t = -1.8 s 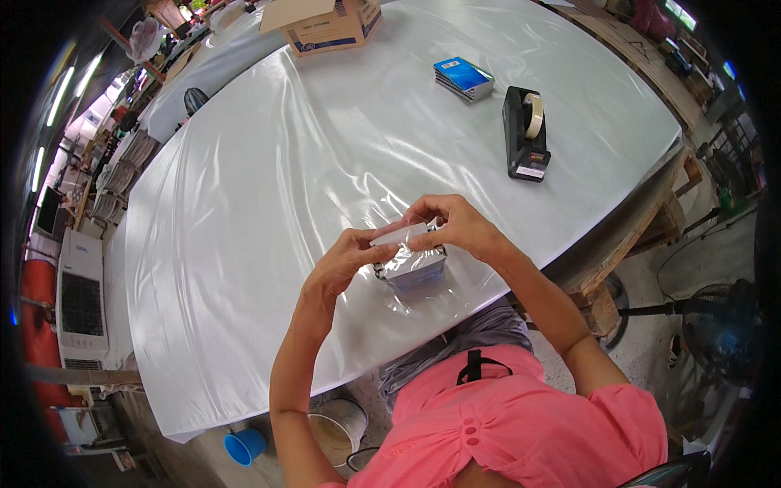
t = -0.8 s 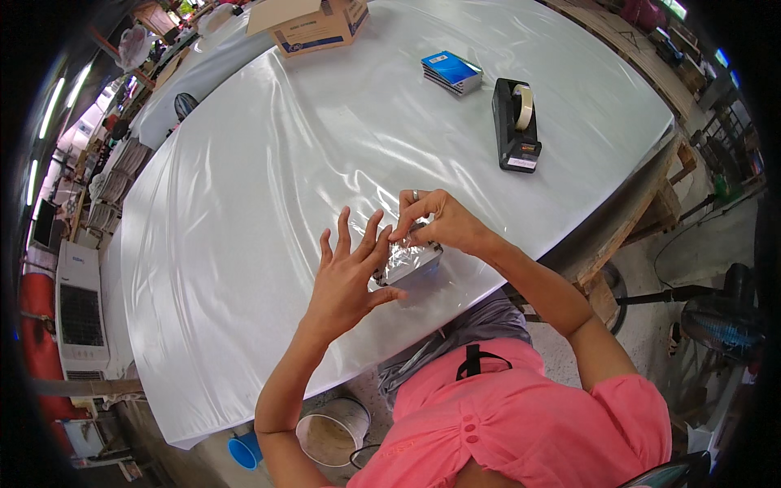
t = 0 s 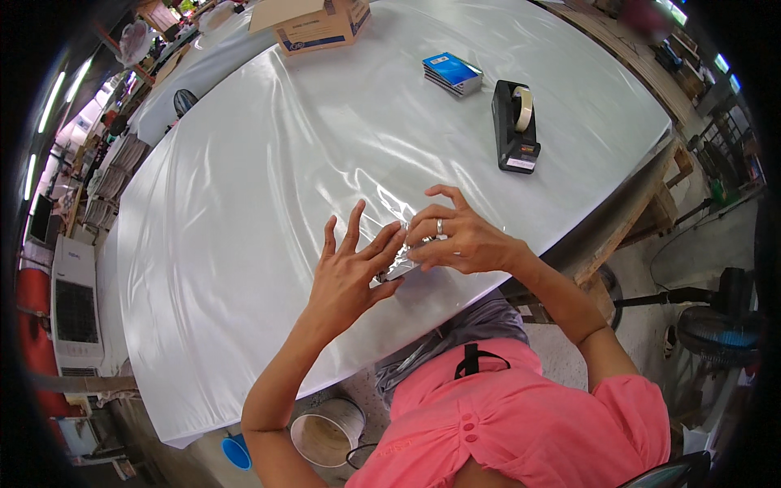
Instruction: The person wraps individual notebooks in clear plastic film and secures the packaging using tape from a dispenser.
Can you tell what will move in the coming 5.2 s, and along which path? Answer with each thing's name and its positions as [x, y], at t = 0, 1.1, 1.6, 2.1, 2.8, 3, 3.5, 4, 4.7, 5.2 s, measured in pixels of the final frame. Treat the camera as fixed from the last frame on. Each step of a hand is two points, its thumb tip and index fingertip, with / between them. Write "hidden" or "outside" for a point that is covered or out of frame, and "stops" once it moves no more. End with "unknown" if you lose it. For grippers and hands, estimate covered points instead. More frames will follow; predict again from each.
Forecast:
purple notebook stack wrapped in plastic: [400, 262] [418, 253] [417, 253] [414, 257] [414, 256] [410, 249] [394, 208] [311, 124] [329, 124] [329, 124]
left hand: [397, 282]/[406, 231] [395, 279]/[410, 238] [394, 282]/[410, 240] [401, 282]/[415, 240] [417, 249]/[408, 211] [414, 246]/[402, 213] [380, 234]/[384, 158] [337, 170]/[321, 137] [401, 242]/[412, 213] [397, 241]/[400, 199]
right hand: [424, 270]/[418, 259] [529, 134]/[525, 138] [492, 190]/[497, 202] [419, 270]/[426, 285] [419, 271]/[419, 283] [412, 270]/[427, 289] [467, 248]/[464, 248] [492, 222]/[493, 217] [510, 217]/[513, 211] [490, 212]/[497, 211]

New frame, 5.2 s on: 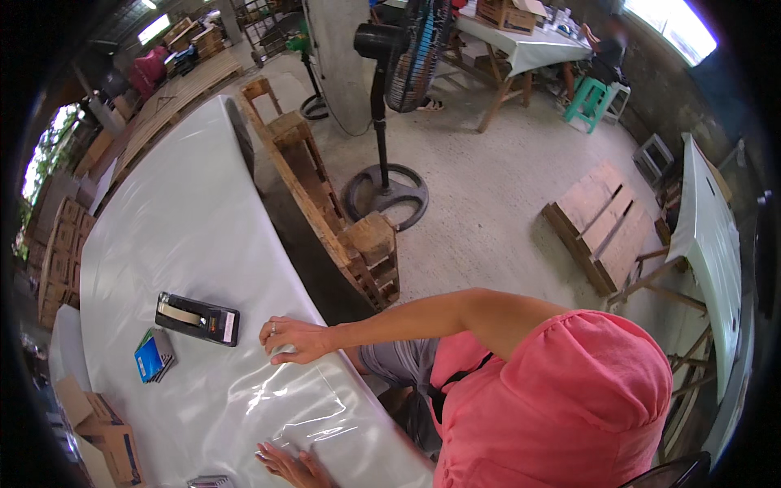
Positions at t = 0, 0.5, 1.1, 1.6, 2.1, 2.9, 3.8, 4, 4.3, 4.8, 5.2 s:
left hand: [313, 445]/[272, 441] [298, 446]/[264, 444] [287, 450]/[261, 444] [283, 452]/[258, 449] [271, 451]/[247, 452] [275, 465]/[257, 455] [274, 452]/[253, 450] [274, 452]/[253, 449] [274, 451]/[253, 449] [275, 461]/[254, 455] [285, 453]/[260, 452]

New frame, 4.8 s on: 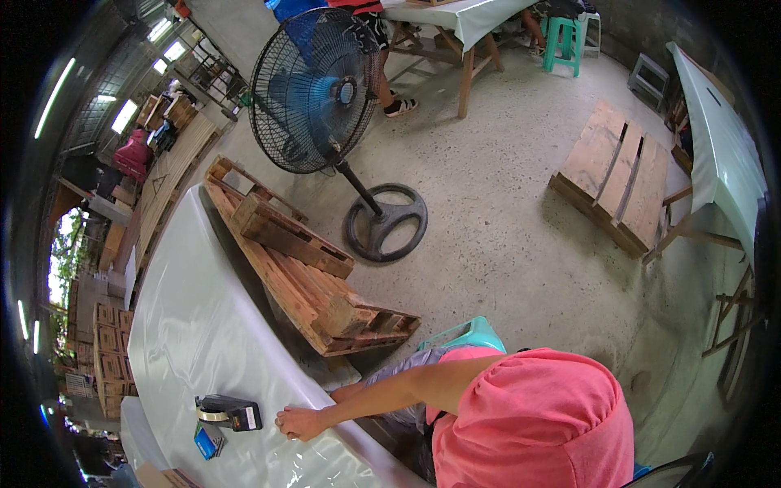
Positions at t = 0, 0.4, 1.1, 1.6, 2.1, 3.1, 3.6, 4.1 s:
blue spiral notebook stack: [209, 440] [209, 440] [209, 440] [209, 440] [208, 446] [218, 454] outside outside
right hand: [290, 443]/[293, 440] [292, 445]/[294, 442] [300, 437]/[286, 431] [247, 467]/[253, 456] [219, 446]/[202, 444] [217, 461]/[212, 437] outside outside

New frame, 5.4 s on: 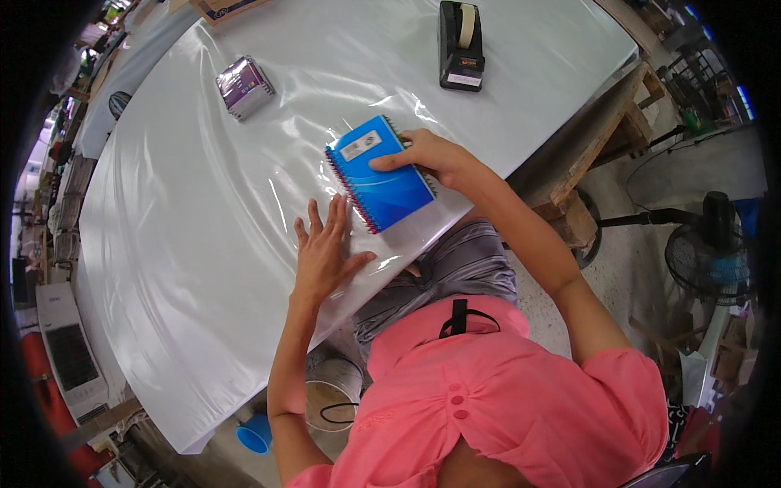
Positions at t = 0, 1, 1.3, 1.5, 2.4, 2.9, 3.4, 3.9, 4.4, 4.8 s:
blue spiral notebook stack: [379, 174] [370, 180] stops
clear plastic film sheet: [378, 213] [378, 213] [378, 213] [378, 213] [378, 213] [356, 192] [350, 202] [359, 188] [348, 190] [346, 197]
left hand: [372, 258]/[346, 198] [377, 235]/[333, 193] [378, 235]/[332, 192] [353, 243]/[312, 207] [368, 236]/[332, 199] [329, 255]/[308, 223] [433, 137]/[480, 123] [347, 139]/[348, 116] [364, 171]/[310, 171] [361, 175]/[313, 170]
right hand: [376, 168]/[375, 153] [415, 208]/[405, 171] [414, 207]/[404, 171] [438, 185]/[440, 151] [407, 166]/[403, 158] [452, 166]/[472, 144] [443, 179]/[449, 151] [414, 210]/[404, 186] [400, 244]/[386, 223] [416, 171]/[403, 163]

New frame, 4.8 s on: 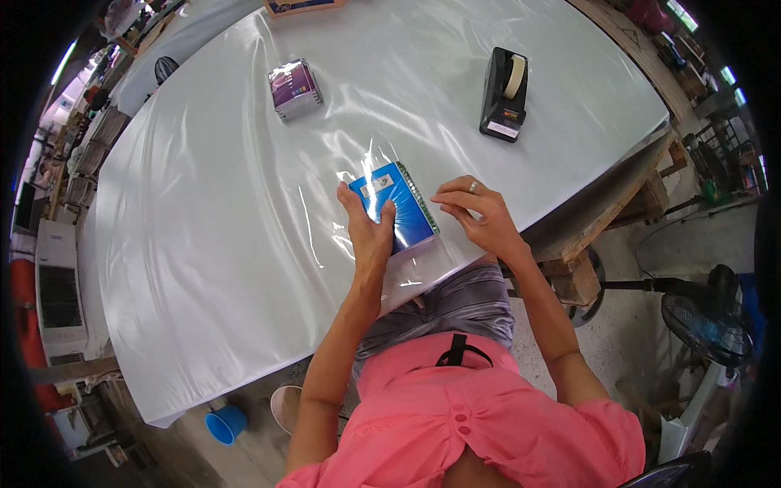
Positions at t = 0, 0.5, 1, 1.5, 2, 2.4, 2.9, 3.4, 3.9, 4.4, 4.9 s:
blue spiral notebook stack: [395, 209] [396, 208] [392, 207] [391, 207] [387, 208] [384, 209] [379, 207] [384, 207] [391, 213] stops
left hand: [390, 201]/[345, 186] [392, 203]/[345, 184] [390, 200]/[338, 184] [385, 204]/[340, 185] [351, 235]/[294, 215] [345, 260]/[314, 234] [383, 265]/[351, 224] [345, 230]/[339, 178] [368, 199]/[413, 166] [371, 214]/[395, 206] [375, 201]/[400, 190]
right hand: [443, 208]/[434, 199] [415, 280]/[410, 268] [414, 270]/[409, 258] [431, 231]/[419, 223] [419, 219]/[395, 216] [412, 225]/[390, 220] [386, 224]/[385, 220] [382, 227]/[389, 222] [387, 214]/[389, 212] [386, 218]/[386, 215] [430, 205]/[409, 200]

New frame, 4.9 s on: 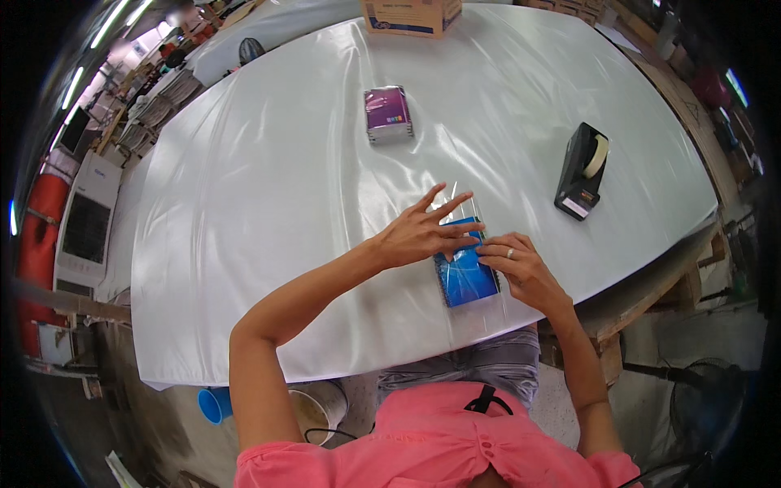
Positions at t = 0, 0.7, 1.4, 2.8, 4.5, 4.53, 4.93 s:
left hand: [449, 249]/[474, 246] [458, 255]/[483, 240] [451, 245]/[493, 177] [453, 246]/[490, 178] [460, 338]/[426, 280] [461, 345]/[427, 289] [438, 332]/[431, 306]
right hand: [499, 267]/[482, 259] [496, 282]/[466, 269] [490, 311]/[466, 303] [485, 247]/[498, 248] [502, 297]/[503, 286] [500, 313]/[498, 305] [459, 339]/[452, 313]

